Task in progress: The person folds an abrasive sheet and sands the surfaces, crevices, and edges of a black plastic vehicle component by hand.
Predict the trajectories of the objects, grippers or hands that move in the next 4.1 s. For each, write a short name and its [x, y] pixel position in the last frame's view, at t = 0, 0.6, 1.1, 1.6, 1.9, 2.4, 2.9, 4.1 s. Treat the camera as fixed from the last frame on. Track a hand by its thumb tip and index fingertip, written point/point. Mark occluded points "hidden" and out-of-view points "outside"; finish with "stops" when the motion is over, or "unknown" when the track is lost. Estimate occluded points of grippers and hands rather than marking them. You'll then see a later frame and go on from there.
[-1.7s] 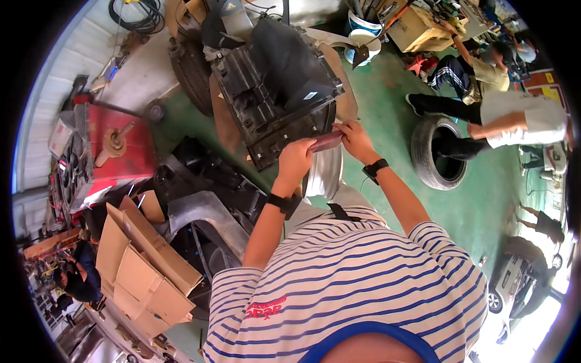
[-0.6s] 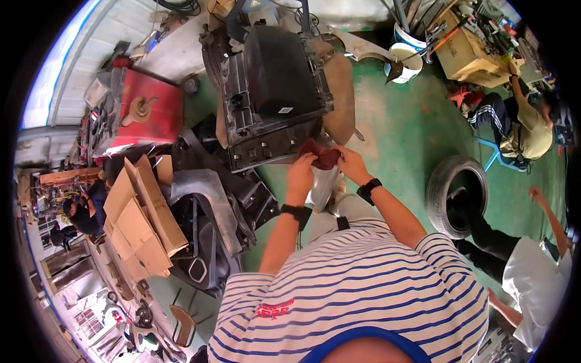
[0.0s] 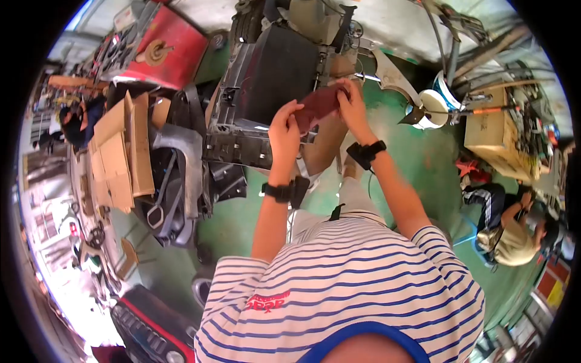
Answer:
maroon abrasive sheet: [318, 105] [300, 97] [277, 99] [262, 109] [284, 127] [290, 80] [316, 92] [275, 175]
left hand: [290, 117]/[295, 107] [304, 124]/[301, 108] [266, 117]/[266, 103] [255, 116]/[245, 102] [279, 137]/[271, 118] [283, 86]/[271, 66] [319, 110]/[316, 92] [252, 184]/[254, 173]
right hand: [337, 91]/[335, 83] [308, 91]/[306, 87] [285, 83]/[284, 77] [265, 110]/[270, 102] [283, 130]/[287, 120] [276, 66]/[272, 61] [317, 95]/[313, 88] [299, 176]/[293, 163]

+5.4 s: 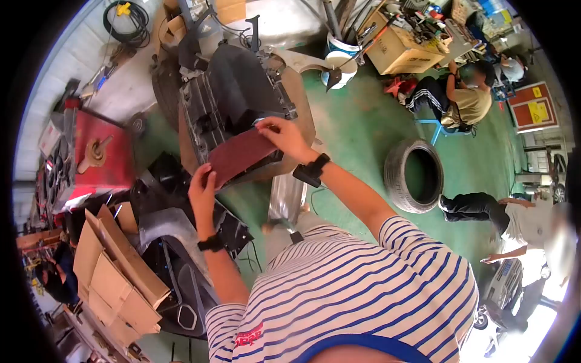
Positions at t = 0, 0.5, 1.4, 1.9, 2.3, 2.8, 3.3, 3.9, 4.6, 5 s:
maroon abrasive sheet: [241, 155] [245, 168] [233, 181] [240, 180] [239, 180] [238, 96] [240, 97] [232, 60] [239, 84] [251, 107]
left hand: [211, 173]/[205, 163] [242, 181]/[236, 171] [223, 192]/[220, 185] [232, 189]/[231, 176] [223, 189]/[224, 180] [227, 109]/[227, 99] [231, 114]/[228, 103] [218, 66]/[219, 57] [226, 93]/[224, 80] [235, 121]/[234, 108]
right hand: [262, 128]/[258, 127] [259, 172]/[258, 167] [245, 182]/[240, 172] [258, 180]/[250, 167] [260, 179]/[251, 172] [260, 100]/[255, 92] [259, 100]/[258, 94] [246, 64]/[242, 60] [257, 90]/[253, 83] [267, 119]/[265, 111]

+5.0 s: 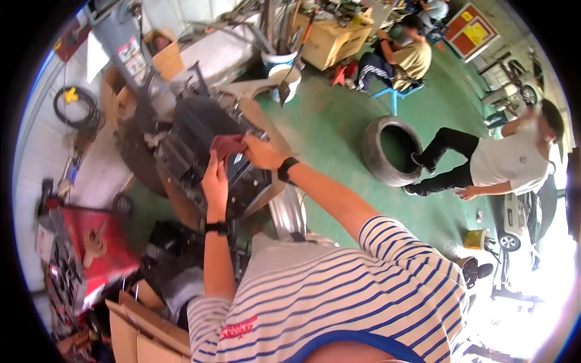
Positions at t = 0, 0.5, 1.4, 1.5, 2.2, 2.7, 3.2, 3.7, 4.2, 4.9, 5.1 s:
maroon abrasive sheet: [229, 145] [251, 207] [244, 206] [243, 197] [241, 195] [237, 202] [233, 200] [226, 148] [225, 145] [223, 151] [216, 137]
left hand: [220, 163]/[214, 151] [238, 226]/[235, 210] [235, 213]/[232, 208] [228, 210]/[224, 202] [209, 203]/[207, 193] [196, 211]/[193, 205] [200, 212]/[196, 205] [211, 142]/[201, 131] [208, 144]/[199, 131] [210, 154]/[206, 154] [196, 142]/[192, 140]
right hand: [246, 150]/[242, 144] [270, 214]/[261, 206] [265, 203]/[252, 198] [264, 192]/[257, 181] [266, 171]/[263, 162] [261, 179]/[258, 173] [263, 181]/[260, 179] [232, 141]/[225, 129] [230, 126]/[227, 123] [234, 140]/[235, 133] [228, 119]/[235, 111]

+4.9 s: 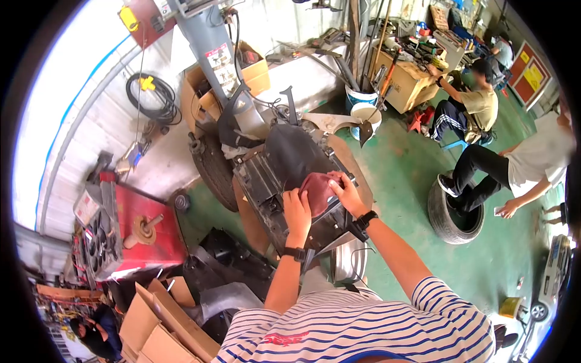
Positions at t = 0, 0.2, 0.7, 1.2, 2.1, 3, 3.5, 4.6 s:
maroon abrasive sheet: [317, 191] [318, 179] [308, 168] [297, 154] [296, 160] [331, 243] [266, 216] [273, 214]
left hand: [304, 192]/[299, 190] [297, 179]/[291, 176] [304, 160]/[287, 148] [291, 143]/[276, 131] [294, 171]/[288, 162] [319, 252]/[318, 247] [254, 222]/[248, 211] [258, 217]/[256, 209]
right hand: [329, 182]/[330, 175] [333, 164]/[338, 156] [302, 164]/[308, 151] [285, 144]/[298, 134] [300, 171]/[304, 151] [336, 243]/[334, 237] [278, 223]/[267, 216] [283, 226]/[277, 216]

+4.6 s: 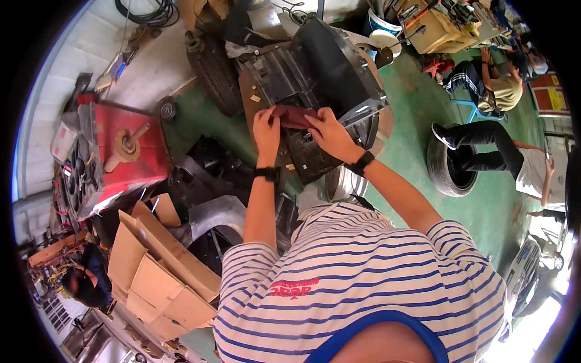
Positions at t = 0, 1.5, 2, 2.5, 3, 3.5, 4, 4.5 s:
maroon abrasive sheet: [294, 117] [354, 164] [351, 84] [350, 81] [355, 73] [353, 47] [359, 85] outside
left hand: [277, 118]/[276, 109] [327, 152]/[331, 135] [331, 152]/[328, 130] [326, 117]/[315, 105] [311, 80]/[307, 82] [317, 70]/[308, 62] [332, 118]/[325, 99] [323, 1]/outside
right hand: [311, 131]/[306, 118] [388, 157]/[381, 142] [393, 106]/[392, 94] [373, 81]/[376, 79] [381, 60]/[385, 68] [391, 50]/[403, 61] [391, 92]/[384, 85] outside

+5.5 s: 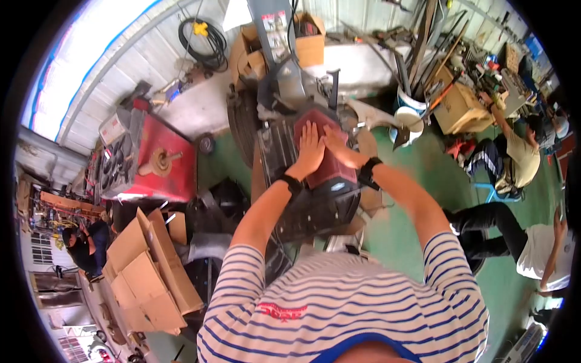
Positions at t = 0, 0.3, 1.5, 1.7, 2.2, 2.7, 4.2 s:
maroon abrasive sheet: [324, 149] [319, 137] [317, 131] [319, 140] [326, 154] [330, 173] [352, 206]
left hand: [321, 141]/[313, 124] [315, 131]/[315, 117] [312, 138]/[306, 124] [314, 147]/[308, 131] [319, 166]/[316, 151] [322, 182]/[315, 164] [321, 198]/[317, 197]
right hand: [323, 140]/[325, 128] [316, 119]/[319, 112] [318, 139]/[316, 129] [324, 147]/[323, 137] [324, 178]/[323, 158] [331, 187]/[335, 167] [364, 195]/[368, 192]

